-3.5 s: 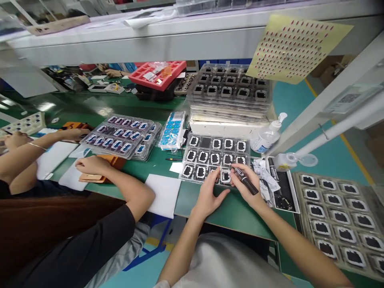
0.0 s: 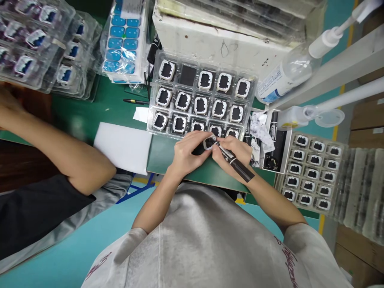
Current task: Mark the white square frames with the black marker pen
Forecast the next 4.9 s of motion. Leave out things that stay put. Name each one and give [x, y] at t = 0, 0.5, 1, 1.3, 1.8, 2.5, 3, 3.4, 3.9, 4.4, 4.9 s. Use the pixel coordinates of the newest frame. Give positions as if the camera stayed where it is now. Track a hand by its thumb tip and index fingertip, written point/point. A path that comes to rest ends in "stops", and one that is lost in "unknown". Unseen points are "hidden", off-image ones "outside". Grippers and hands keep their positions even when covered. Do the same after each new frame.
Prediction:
black marker pen: [236, 163] [236, 163] [236, 163] [233, 163] [232, 164] [232, 164] [249, 166] [236, 166] [234, 164] [234, 163] [236, 161]
right hand: [214, 148]/[217, 151] [214, 149]/[218, 152] [215, 146]/[219, 152] [214, 146]/[219, 154] [214, 146]/[219, 156] [215, 145]/[221, 157] [219, 151]/[224, 145] [214, 151]/[221, 149] stops

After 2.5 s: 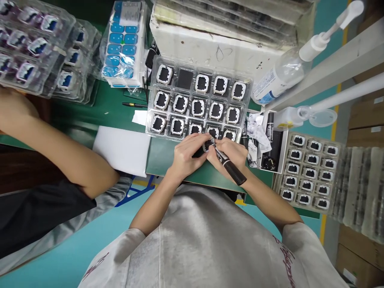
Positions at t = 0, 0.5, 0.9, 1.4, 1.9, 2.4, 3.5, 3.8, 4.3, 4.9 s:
black marker pen: [229, 165] [244, 166] [231, 166] [230, 165] [230, 163] [232, 161] [238, 167] [240, 168] [234, 164] [231, 164]
right hand: [211, 147]/[218, 157] [215, 152]/[220, 146] [211, 152]/[216, 150] [210, 150]/[214, 152] [210, 149]/[214, 150] [212, 148]/[216, 151] [215, 152]/[218, 153] [214, 152]/[217, 153] [212, 150]/[216, 152] [211, 151]/[211, 149]

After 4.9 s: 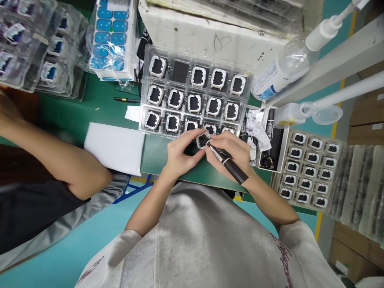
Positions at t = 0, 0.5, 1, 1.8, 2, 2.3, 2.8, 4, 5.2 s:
black marker pen: [229, 164] [229, 164] [233, 157] [234, 161] [233, 160] [239, 162] [247, 156] [228, 157] [237, 150]
white square frame: [203, 140] [203, 140] [203, 141] [203, 142] [203, 142] [203, 143] [202, 146] [185, 147] [202, 145]
left hand: [205, 145]/[207, 132] [205, 145]/[208, 133] [206, 146]/[209, 134] [206, 147]/[208, 133] [206, 147]/[208, 133] [210, 151]/[206, 133] [212, 158]/[205, 137] [194, 168]/[183, 135] [209, 154]/[204, 136]
right hand: [208, 150]/[208, 148] [208, 149]/[208, 148] [209, 146]/[212, 147] [210, 148]/[213, 148] [210, 148]/[213, 148] [211, 150]/[215, 146] [224, 144]/[234, 135] [210, 143]/[213, 134] [217, 134]/[220, 126]

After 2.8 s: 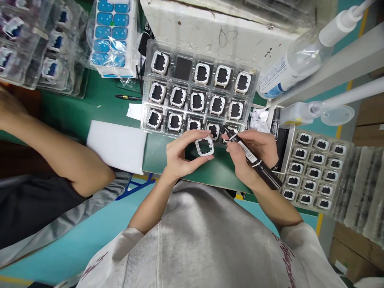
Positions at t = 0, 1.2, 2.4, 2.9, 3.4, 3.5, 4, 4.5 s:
black marker pen: [253, 158] [232, 158] [241, 151] [244, 153] [246, 155] [246, 153] stops
white square frame: [205, 146] [188, 147] [205, 145] [201, 135] [188, 60] [186, 59] [182, 68] [185, 68]
left hand: [215, 159]/[208, 137] [197, 170]/[186, 135] [212, 154]/[207, 136] [209, 145]/[203, 125] [194, 69]/[190, 44] [192, 68]/[188, 44] [183, 65]/[186, 59] [209, 87]/[208, 82]
right hand: [229, 145]/[239, 137] [214, 143]/[217, 135] [221, 134]/[224, 126] [225, 135]/[227, 128] [229, 135]/[229, 129] [229, 134]/[230, 129] [225, 134]/[228, 127] [224, 134]/[226, 127]

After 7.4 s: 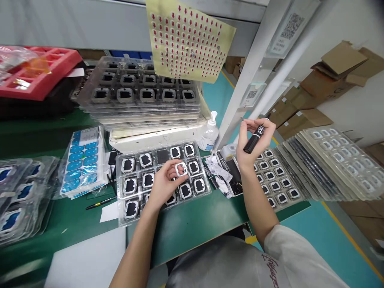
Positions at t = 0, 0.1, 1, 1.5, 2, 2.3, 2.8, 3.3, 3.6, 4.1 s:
black marker pen: [255, 138] [254, 138] [249, 138] [249, 136] [249, 136] [252, 139] [251, 133] [248, 134] [249, 136] [250, 133]
right hand: [244, 122]/[254, 123] [244, 122]/[254, 122] [241, 124]/[249, 124] [238, 125]/[247, 122] [239, 126]/[245, 119] [244, 126]/[246, 121] [240, 122]/[247, 118] [238, 121]/[245, 119] [243, 119]/[248, 120] [239, 123]/[245, 119]

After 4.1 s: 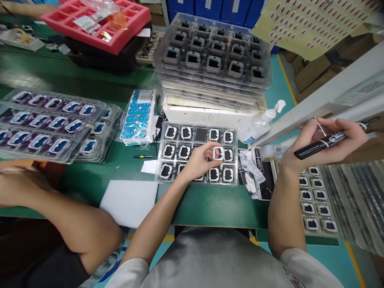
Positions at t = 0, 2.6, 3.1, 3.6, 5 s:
black marker pen: [327, 142] hidden [240, 167] [236, 162] [234, 163]
left hand: [223, 163]/[222, 148] [219, 158]/[219, 143] stops

